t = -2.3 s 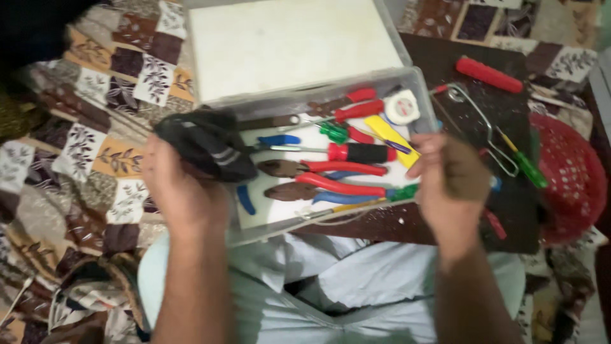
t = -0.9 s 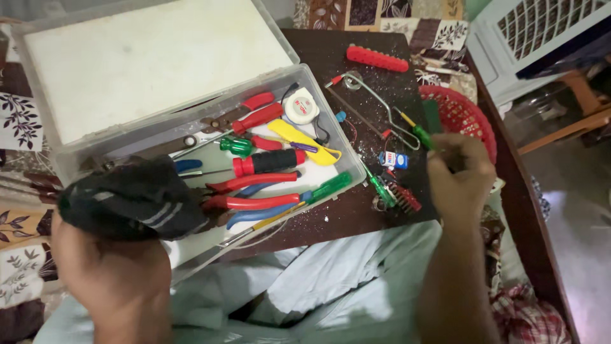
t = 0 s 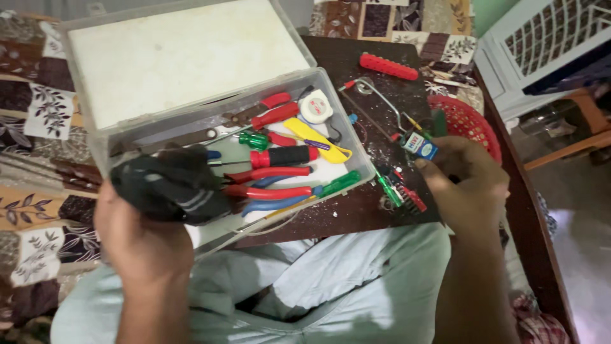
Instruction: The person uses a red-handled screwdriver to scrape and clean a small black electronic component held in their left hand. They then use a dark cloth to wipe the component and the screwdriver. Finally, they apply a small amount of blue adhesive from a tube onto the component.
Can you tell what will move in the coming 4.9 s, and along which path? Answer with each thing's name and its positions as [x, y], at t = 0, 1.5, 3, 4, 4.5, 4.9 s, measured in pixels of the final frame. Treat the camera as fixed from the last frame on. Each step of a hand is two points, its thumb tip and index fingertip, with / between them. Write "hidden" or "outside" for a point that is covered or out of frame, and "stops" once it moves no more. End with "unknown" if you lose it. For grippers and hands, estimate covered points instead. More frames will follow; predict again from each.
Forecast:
dark grey cloth: [172, 184] [195, 200] [186, 196] [219, 192] stops
blue and white 9V battery with wired clip: [420, 146] [176, 174] [167, 170] [234, 189] [246, 188] [245, 190]
left hand: [131, 184]/[153, 169] [150, 181]/[179, 164] [143, 185]/[160, 164] [227, 209]/[223, 190] [226, 206]/[223, 191] [233, 206]/[223, 202]
right hand: [422, 162]/[436, 142] [316, 158]/[306, 145] [326, 151]/[320, 140] [256, 212]/[256, 183] [265, 206]/[266, 190] [265, 207]/[262, 189]

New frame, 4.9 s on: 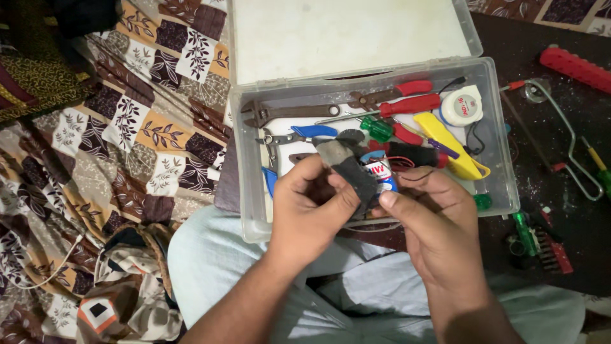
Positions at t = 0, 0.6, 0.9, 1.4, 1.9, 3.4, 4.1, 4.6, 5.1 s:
dark grey cloth: [350, 172] [348, 171] [346, 174] [351, 172] [348, 173] [359, 181] [359, 183] [356, 175] [359, 173]
left hand: [360, 186]/[350, 179] [361, 187]/[348, 181] [349, 179]/[342, 183] [362, 190]/[348, 184] [356, 185]/[350, 180] [366, 201]/[344, 203] [366, 195]/[355, 192] [366, 191]/[350, 192] [374, 196]/[356, 189]
right hand: [391, 197]/[394, 177] [373, 208]/[391, 187] [370, 208]/[387, 190] [372, 210]/[389, 192] [383, 205]/[398, 182] [396, 205]/[385, 183] [398, 196]/[394, 179] [392, 194]/[393, 179] [401, 189]/[400, 168]

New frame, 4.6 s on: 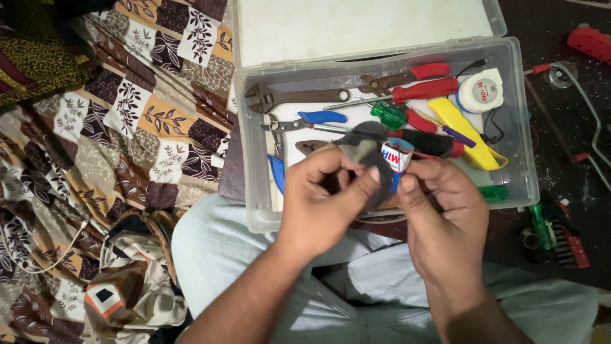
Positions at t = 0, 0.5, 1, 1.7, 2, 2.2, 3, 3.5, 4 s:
dark grey cloth: [368, 162] [372, 161] [371, 152] [383, 156] [381, 154] [384, 150] [372, 150] [366, 154] [370, 159]
blue and white 9V battery with wired clip: [394, 163] [404, 157] [409, 160] [416, 157] [419, 157] [419, 166] [410, 161] [400, 173] [399, 174]
left hand: [378, 180]/[360, 181] [387, 185]/[368, 178] [385, 177]/[373, 169] [396, 187]/[383, 178] [388, 189]/[378, 183] [390, 186]/[372, 173] [382, 174]/[371, 164] [378, 176]/[361, 171] [378, 169]/[365, 168]
right hand: [406, 183]/[407, 167] [416, 178]/[415, 155] [412, 179]/[408, 158] [418, 181]/[404, 148] [422, 174]/[414, 150] [422, 179]/[415, 153] [419, 174]/[408, 144] [406, 187]/[400, 152] [412, 181]/[399, 150]

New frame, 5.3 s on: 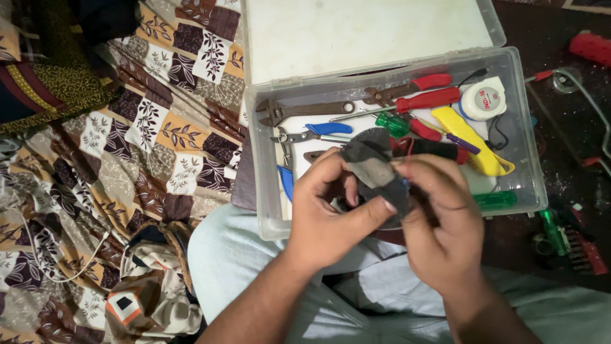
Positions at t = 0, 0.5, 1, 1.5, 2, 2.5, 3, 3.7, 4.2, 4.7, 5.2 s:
blue and white 9V battery with wired clip: [405, 183] [393, 197] [393, 193] [418, 174] [411, 185] [404, 195] [400, 194] [396, 191] [398, 193] [412, 180] [407, 185]
left hand: [393, 205]/[376, 177] [375, 183]/[363, 180] [370, 179]/[363, 181] [395, 193]/[378, 178] [395, 195]/[376, 184] [381, 187]/[365, 192] [393, 204]/[380, 178] [377, 181]/[366, 178] [377, 189]/[364, 188] [386, 201]/[368, 198] [380, 189]/[366, 178]
right hand: [401, 195]/[402, 166] [391, 201]/[396, 174] [394, 201]/[397, 170] [434, 187]/[419, 155] [406, 194]/[407, 165] [399, 188]/[406, 167] [405, 195]/[408, 170] [394, 194]/[401, 162] [391, 199]/[404, 172] [407, 189]/[419, 158] [401, 197]/[412, 163]

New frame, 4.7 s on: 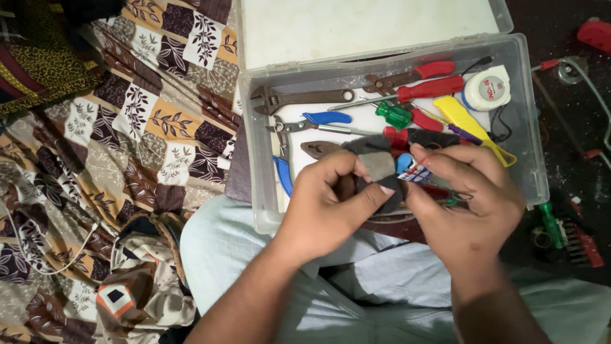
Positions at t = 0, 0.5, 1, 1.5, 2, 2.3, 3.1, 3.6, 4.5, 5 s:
blue and white 9V battery with wired clip: [412, 170] [407, 175] [405, 183] [404, 177] [424, 162] [421, 164] [427, 172] [410, 176] [405, 176] [406, 179]
left hand: [385, 191]/[366, 188] [379, 179]/[365, 168] [379, 184]/[376, 164] [379, 180]/[370, 166] [380, 178]/[370, 166] [395, 192]/[376, 179] [394, 194]/[380, 183] [392, 191]/[373, 180] [383, 179]/[371, 177] [384, 180]/[378, 179]
right hand: [406, 179]/[421, 146] [401, 187]/[413, 152] [404, 201]/[411, 169] [408, 194]/[407, 169] [441, 167]/[430, 149] [440, 170]/[421, 162] [448, 172]/[420, 147] [415, 191]/[404, 158] [401, 195]/[394, 153] [404, 198]/[392, 157]

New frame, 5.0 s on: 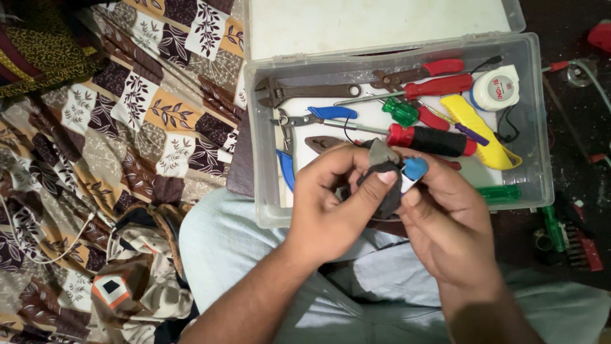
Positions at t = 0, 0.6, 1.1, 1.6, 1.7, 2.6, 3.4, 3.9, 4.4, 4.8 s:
dark grey cloth: [382, 169] [386, 172] [385, 171] [384, 167] [383, 164] [378, 169] [397, 179] [381, 183] [392, 179] [377, 171]
blue and white 9V battery with wired clip: [411, 175] [413, 177] [414, 173] [411, 177] [408, 183] [457, 164] [423, 185] [411, 192] [423, 181] [404, 196]
left hand: [390, 176]/[384, 174] [392, 178]/[391, 167] [399, 186]/[382, 176] [395, 181]/[383, 169] [387, 174]/[383, 165] [348, 165]/[368, 161] [400, 181]/[398, 174] [381, 161]/[392, 168] [393, 180]/[392, 174] [377, 158]/[374, 167]
right hand: [410, 195]/[398, 153] [415, 196]/[400, 154] [410, 198]/[405, 155] [399, 195]/[421, 156] [403, 197]/[417, 153] [474, 175]/[456, 138] [430, 176]/[424, 169] [416, 189]/[415, 181] [430, 189]/[430, 168] [418, 201]/[411, 184]

